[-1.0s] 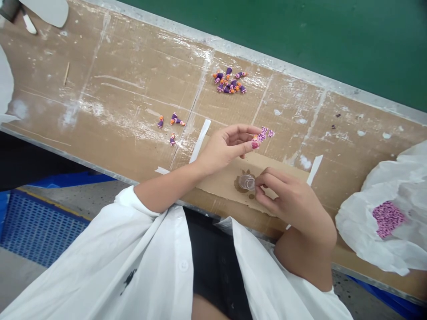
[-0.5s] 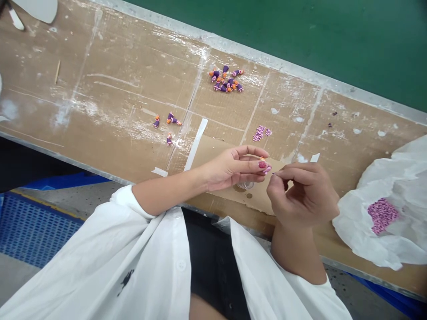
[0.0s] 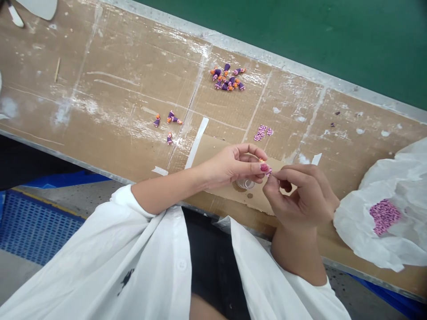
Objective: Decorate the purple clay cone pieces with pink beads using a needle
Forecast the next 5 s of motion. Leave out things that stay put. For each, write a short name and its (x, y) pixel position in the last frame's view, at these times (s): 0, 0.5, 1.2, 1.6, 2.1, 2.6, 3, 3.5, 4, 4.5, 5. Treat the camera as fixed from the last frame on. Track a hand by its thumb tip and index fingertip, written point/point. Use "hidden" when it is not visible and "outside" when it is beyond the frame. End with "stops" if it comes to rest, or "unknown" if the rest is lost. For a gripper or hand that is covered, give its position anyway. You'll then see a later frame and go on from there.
purple clay cone piece with orange end: (266, 169) (263, 167) (268, 168) (267, 168) (267, 170) (267, 170) (266, 169) (273, 171) (276, 174) (273, 175) hidden
thin needle: (272, 173) (270, 173) (276, 175) (275, 175) (276, 177) (275, 176) (276, 177) (292, 175) (282, 177) (279, 177) (303, 173)
left hand: (275, 167)/(263, 161) (277, 168)/(260, 162) (285, 175)/(258, 162) (287, 178)/(259, 164) (287, 181)/(259, 167) (282, 179)/(258, 165) (280, 175)/(259, 164) (281, 176)/(262, 165) (279, 177)/(263, 167) (276, 179)/(259, 170) (257, 117)/(240, 114)
right hand: (271, 172)/(269, 182) (268, 171)/(266, 180) (271, 174)/(275, 180) (270, 174)/(269, 182) (271, 175)/(270, 186) (270, 174)/(269, 185) (269, 176)/(271, 186) (283, 176)/(291, 181) (273, 176)/(280, 183) (271, 177)/(277, 187) (297, 175)/(301, 181)

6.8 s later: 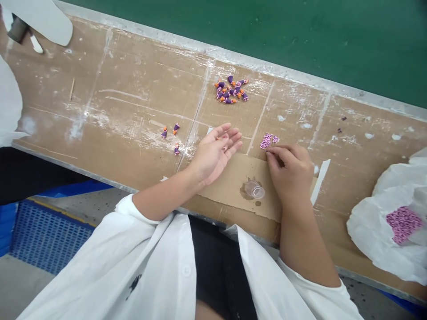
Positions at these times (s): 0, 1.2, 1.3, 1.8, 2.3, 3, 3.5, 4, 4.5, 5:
purple clay cone piece with orange end: (221, 139) (248, 173) hidden hidden hidden (258, 162) (257, 159) (268, 184) (269, 189) (271, 191)
thin needle: (268, 149) (273, 177) (273, 176) (271, 177) (281, 190) (261, 191) (282, 190) (278, 186) (277, 189) (278, 190)
left hand: (229, 138)/(230, 127) (291, 185)/(263, 183) (291, 183)/(264, 182) (276, 180)/(261, 185) (259, 146)/(252, 157) (267, 157)/(273, 160) (267, 152)/(263, 157) (279, 178)/(266, 181) (290, 187)/(266, 189) (285, 185)/(265, 190)
right hand: (269, 151)/(264, 153) (268, 178)/(268, 180) (269, 178)/(270, 178) (268, 177)/(270, 181) (278, 188)/(283, 196) (263, 193)/(267, 203) (277, 187)/(285, 197) (272, 186)/(280, 195) (271, 188)/(275, 199) (271, 188)/(275, 200)

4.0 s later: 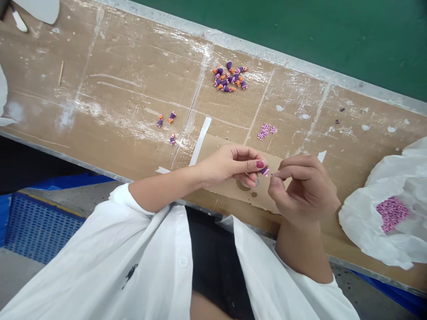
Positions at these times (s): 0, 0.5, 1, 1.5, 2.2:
purple clay cone piece with orange end: (264, 170) (264, 175) (266, 177) (272, 189) (242, 129)
thin needle: (273, 174) (272, 177) (273, 177) (279, 189) (256, 150)
left hand: (275, 163)/(262, 170) (285, 171)/(261, 177) (280, 170)/(261, 178) (285, 186)/(267, 188) (240, 123)/(240, 131)
right hand: (268, 174)/(275, 183) (267, 176)/(270, 187) (266, 176)/(270, 187) (267, 193)/(274, 199) (259, 154)/(255, 155)

